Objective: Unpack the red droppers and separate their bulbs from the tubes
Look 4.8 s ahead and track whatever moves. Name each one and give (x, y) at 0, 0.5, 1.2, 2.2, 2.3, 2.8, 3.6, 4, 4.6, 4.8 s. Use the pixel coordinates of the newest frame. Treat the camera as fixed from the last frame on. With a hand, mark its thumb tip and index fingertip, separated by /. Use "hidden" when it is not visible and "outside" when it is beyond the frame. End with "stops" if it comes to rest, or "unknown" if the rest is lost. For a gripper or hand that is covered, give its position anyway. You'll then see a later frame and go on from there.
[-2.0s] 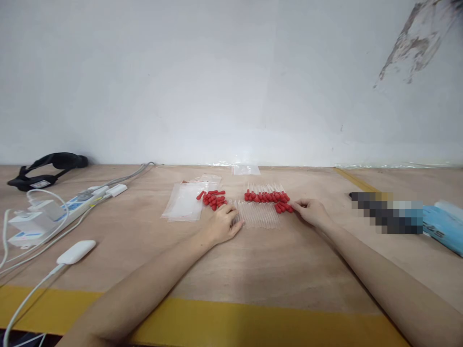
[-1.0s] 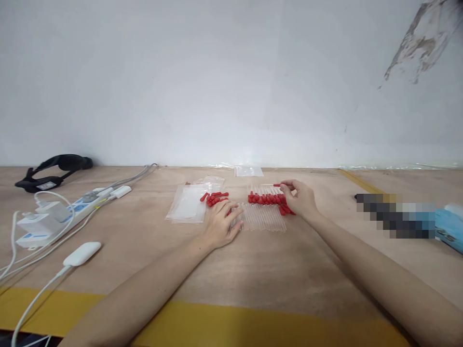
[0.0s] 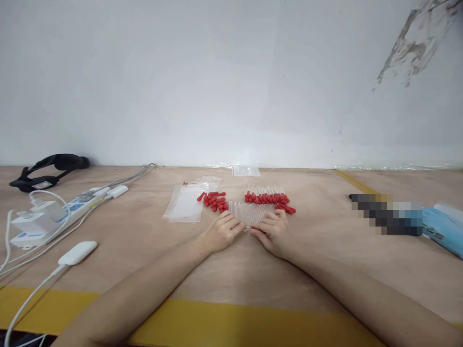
red rubber dropper bulb: (251, 228) (256, 231) (297, 201) (296, 209) stops
clear dropper tube: (246, 227) (250, 229) (231, 199) hidden hidden hidden hidden hidden hidden hidden
red rubber dropper bulb: hidden hidden hidden hidden hidden (282, 198) (255, 223) (250, 228) (256, 226) (276, 202)
clear dropper tube: hidden hidden hidden hidden hidden hidden (243, 222) (246, 227) (248, 227) (228, 204)
left hand: (244, 229)/(244, 228) (246, 230)/(242, 230) (226, 207)/(233, 199) (238, 219)/(239, 210) (238, 219)/(239, 210) (238, 220)/(239, 212) (239, 221)/(245, 216) (242, 225)/(246, 225) (240, 225)/(240, 226) (224, 208)/(228, 207)
right hand: (253, 230)/(251, 230) (261, 231)/(255, 230) (295, 201)/(294, 200) (296, 200)/(294, 205) (293, 199)/(293, 202) (282, 195)/(281, 195) (259, 226)/(255, 219) (251, 227)/(250, 228) (264, 226)/(257, 226) (280, 207)/(275, 204)

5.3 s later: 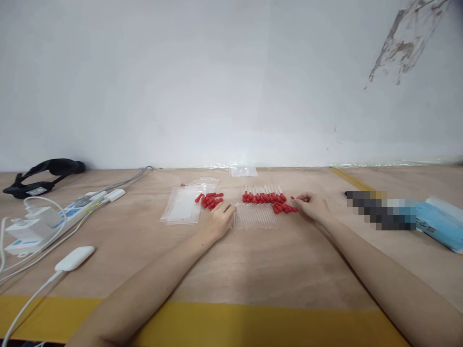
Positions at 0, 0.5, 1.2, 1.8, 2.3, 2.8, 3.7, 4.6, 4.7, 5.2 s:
red rubber dropper bulb: hidden hidden (282, 198) (262, 204) (249, 225) (253, 227) (301, 194) (295, 202) (294, 204) hidden
clear dropper tube: hidden hidden hidden (249, 199) (245, 224) (246, 227) (237, 204) hidden hidden hidden
left hand: (232, 211)/(236, 212) (246, 227)/(243, 221) (241, 225)/(241, 214) (235, 216)/(241, 205) (240, 224)/(244, 222) (241, 226)/(241, 226) (232, 209)/(240, 203) (251, 226)/(251, 218) (248, 226)/(249, 218) (241, 224)/(243, 217)
right hand: (294, 199)/(296, 200) (292, 202)/(291, 205) (281, 195)/(284, 200) (266, 206)/(266, 206) (251, 227)/(251, 223) (256, 227)/(254, 226) (293, 193)/(295, 189) (294, 197)/(292, 200) (292, 196)/(293, 200) (283, 197)/(288, 199)

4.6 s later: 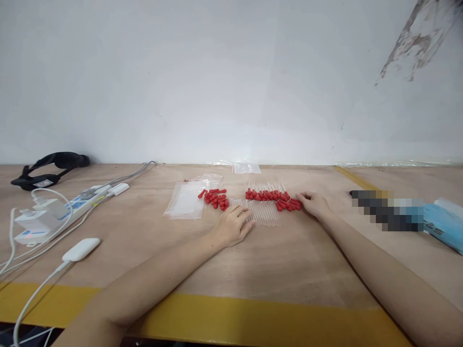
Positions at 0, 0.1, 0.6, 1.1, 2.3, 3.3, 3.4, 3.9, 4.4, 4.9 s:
red rubber dropper bulb: hidden hidden (285, 196) (281, 195) (258, 230) (294, 191) (303, 188) (296, 200) hidden hidden
clear dropper tube: hidden hidden hidden (271, 187) (252, 228) (242, 199) (242, 197) hidden hidden hidden
left hand: (254, 223)/(254, 215) (250, 223)/(251, 215) (243, 221)/(246, 213) (243, 220)/(248, 206) (250, 232)/(249, 230) (233, 207)/(240, 202) (234, 204)/(241, 200) (255, 225)/(253, 214) (246, 227)/(246, 215) (244, 224)/(246, 215)
right hand: (297, 195)/(295, 198) (295, 194)/(296, 198) (285, 195)/(290, 197) (274, 197)/(273, 191) (260, 232)/(259, 230) (295, 195)/(290, 191) (303, 191)/(299, 186) (297, 199)/(297, 199) (283, 194)/(284, 194) (283, 189)/(280, 191)

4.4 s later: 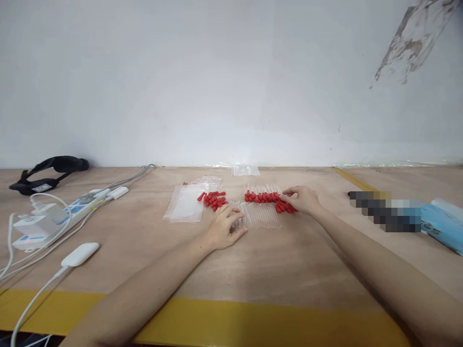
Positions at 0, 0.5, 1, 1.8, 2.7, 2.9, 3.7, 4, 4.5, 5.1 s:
red rubber dropper bulb: (282, 196) (280, 193) (259, 216) (252, 231) (284, 201) (304, 189) (299, 199) hidden hidden hidden
clear dropper tube: hidden hidden (246, 213) (248, 231) (239, 204) (248, 201) hidden hidden hidden hidden
left hand: (246, 230)/(246, 217) (244, 226)/(245, 217) (238, 219)/(249, 209) (246, 230)/(247, 229) (231, 213)/(237, 209) (239, 207)/(246, 201) (251, 226)/(252, 216) (235, 223)/(238, 216) (253, 235)/(259, 220) (251, 227)/(254, 213)
right hand: (282, 196)/(283, 196) (283, 191)/(280, 192) (267, 215)/(264, 214) (256, 230)/(254, 229) (287, 203)/(283, 199) (302, 192)/(299, 188) (299, 195)/(299, 198) (289, 192)/(292, 195) unknown

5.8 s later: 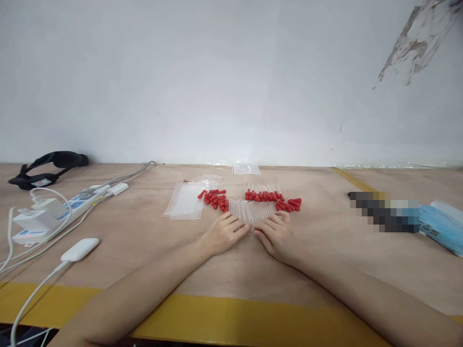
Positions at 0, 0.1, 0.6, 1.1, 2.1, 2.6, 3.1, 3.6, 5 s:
red rubber dropper bulb: (254, 228) (254, 230) (257, 232) (284, 200) (294, 197) hidden hidden hidden hidden
clear dropper tube: (250, 227) (249, 228) (250, 229) (238, 205) hidden hidden hidden hidden hidden
red rubber dropper bulb: hidden hidden hidden hidden hidden hidden (280, 190) (259, 228) (298, 197)
clear dropper tube: hidden hidden hidden hidden hidden hidden (282, 176) (252, 224) (236, 202)
left hand: (246, 231)/(249, 227) (247, 232)/(247, 229) (246, 234)/(242, 233) (231, 213)/(236, 210) (268, 227)/(259, 220) (241, 226)/(244, 222) (241, 227)/(245, 224) (247, 228)/(254, 220) (230, 206)/(236, 202)
right hand: (257, 231)/(256, 231) (257, 232)/(255, 232) (261, 234)/(255, 230) (288, 202)/(284, 197) (290, 193)/(290, 197) unknown

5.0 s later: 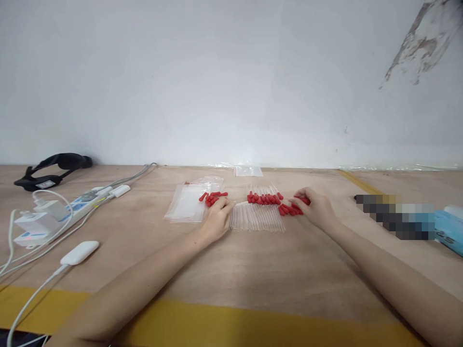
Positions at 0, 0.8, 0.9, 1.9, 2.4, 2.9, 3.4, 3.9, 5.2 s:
red rubber dropper bulb: hidden hidden hidden (276, 191) (257, 232) (258, 237) (274, 226) (295, 186) hidden
clear dropper tube: hidden hidden hidden (265, 183) (252, 231) (252, 234) (239, 224) (250, 201) hidden
left hand: (232, 209)/(238, 205) (274, 234)/(268, 222) (270, 235)/(266, 221) (239, 227)/(244, 220) (247, 234)/(252, 229) (247, 237)/(247, 235) (235, 230)/(237, 229) (244, 207)/(250, 206) (238, 225)/(241, 220)

